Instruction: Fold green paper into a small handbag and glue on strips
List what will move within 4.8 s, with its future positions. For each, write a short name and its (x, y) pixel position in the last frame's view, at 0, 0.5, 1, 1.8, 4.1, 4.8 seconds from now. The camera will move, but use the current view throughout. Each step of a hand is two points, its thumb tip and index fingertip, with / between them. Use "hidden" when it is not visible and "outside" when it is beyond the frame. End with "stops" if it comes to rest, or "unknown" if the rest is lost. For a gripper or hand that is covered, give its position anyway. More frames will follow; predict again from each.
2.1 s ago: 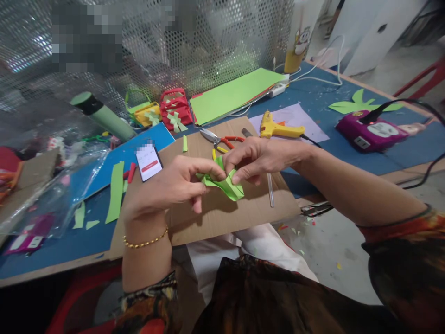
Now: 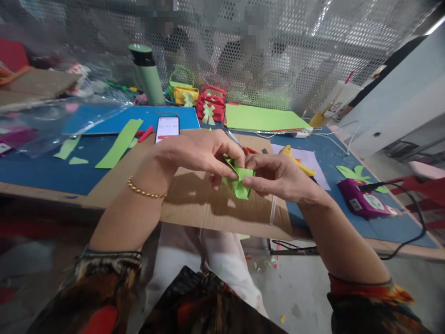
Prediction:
folded green paper handbag: (240, 180) (241, 175) (242, 175) (245, 177) (217, 184) (259, 125)
left hand: (240, 185)/(238, 185) (240, 176)/(244, 166) (243, 176)/(245, 168) (243, 173)/(247, 175) unknown
right hand: (237, 187)/(247, 184) (236, 193)/(240, 190) (240, 193)/(244, 194) unknown

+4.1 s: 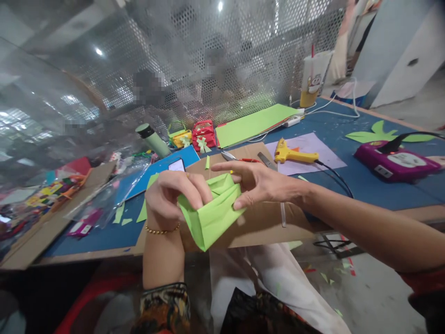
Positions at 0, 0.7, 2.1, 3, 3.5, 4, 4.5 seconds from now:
folded green paper handbag: (212, 209) (233, 145) (233, 159) (241, 164) (243, 174) (240, 172) (234, 160)
right hand: (231, 213)/(204, 171) (232, 159)/(243, 118) (241, 182)/(249, 180) (244, 183)/(253, 187) (249, 185)/(246, 188) (249, 186)/(243, 183) (249, 156)/(252, 160)

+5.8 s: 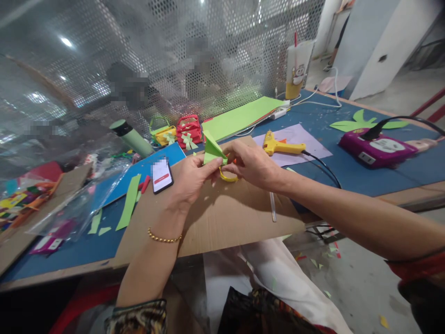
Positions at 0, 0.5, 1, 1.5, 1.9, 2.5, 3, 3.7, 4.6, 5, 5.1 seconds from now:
folded green paper handbag: (213, 150) (212, 150) (211, 149) (211, 150) (211, 152) (212, 152) (218, 151) (211, 142) (221, 152) (222, 157) (222, 160)
left hand: (231, 160)/(218, 173) (234, 162)/(220, 172) (231, 161)/(221, 170) (228, 160)/(217, 170) (231, 166)/(221, 168) (232, 165)/(222, 166) (223, 162)/(225, 159) (208, 147)/(207, 150) (216, 156)/(214, 144) (219, 154)/(221, 146) (223, 157)/(226, 151)
right hand: (224, 167)/(222, 157) (224, 167)/(222, 156) (224, 168)/(220, 155) (225, 167)/(219, 157) (223, 167)/(221, 159) (225, 166)/(223, 160) (222, 165)/(229, 165) (225, 150)/(230, 158) (227, 146)/(233, 148) (227, 153)/(235, 151) (226, 157)/(233, 152)

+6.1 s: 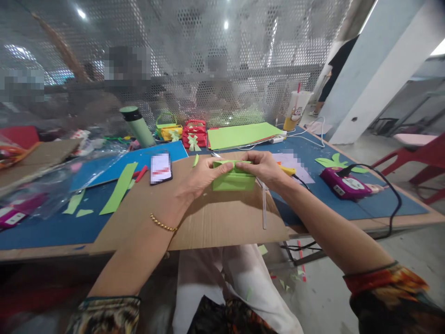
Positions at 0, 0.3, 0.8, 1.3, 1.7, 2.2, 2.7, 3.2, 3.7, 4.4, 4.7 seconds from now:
folded green paper handbag: (234, 178) (232, 179) (233, 177) (234, 175) (219, 172) (206, 172) (216, 171) (222, 173) stops
left hand: (238, 169)/(231, 168) (232, 167)/(227, 169) (223, 155)/(222, 157) (219, 167)/(223, 156) (209, 164)/(210, 161) (197, 163)/(196, 159) (207, 158)/(207, 154) (218, 171)/(218, 166) (215, 169)/(217, 162) (210, 170)/(216, 164) (210, 170)/(217, 164)
right hand: (232, 165)/(240, 168) (231, 167)/(239, 169) (233, 164)/(239, 169) (234, 163)/(240, 168) (238, 152)/(242, 161) (232, 159)/(240, 167) (228, 174)/(226, 166) (229, 172)/(239, 172) (231, 169)/(229, 161) (233, 170)/(232, 165) (233, 170)/(233, 164)

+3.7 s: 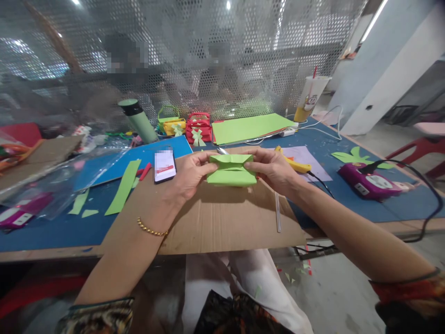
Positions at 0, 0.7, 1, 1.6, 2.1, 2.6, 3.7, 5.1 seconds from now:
folded green paper handbag: (231, 171) (233, 173) (234, 172) (231, 176) (229, 188) (230, 192) (237, 200) (236, 194)
left hand: (223, 167)/(225, 159) (218, 168)/(224, 161) (218, 168)/(225, 161) (218, 162)/(216, 166) (231, 180)/(216, 184) (228, 180)/(222, 188) (234, 185)/(224, 192) (232, 181)/(223, 189)
right hand: (241, 167)/(238, 157) (243, 167)/(241, 162) (243, 168)/(242, 161) (243, 170)/(239, 167) (242, 179)/(232, 178) (233, 172)/(252, 182) (232, 183)/(256, 186) (235, 173)/(251, 183)

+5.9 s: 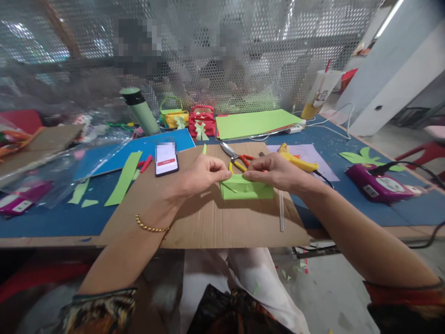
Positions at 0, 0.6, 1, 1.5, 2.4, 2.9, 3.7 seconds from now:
folded green paper handbag: (246, 188) (247, 191) (247, 189) (248, 191) (239, 191) (241, 196) (239, 193)
left hand: (232, 175)/(220, 182) (239, 178)/(230, 184) (240, 173)/(223, 183) (243, 177)/(230, 184) (236, 180)/(228, 184) (240, 185)/(230, 188) (239, 184)/(229, 186)

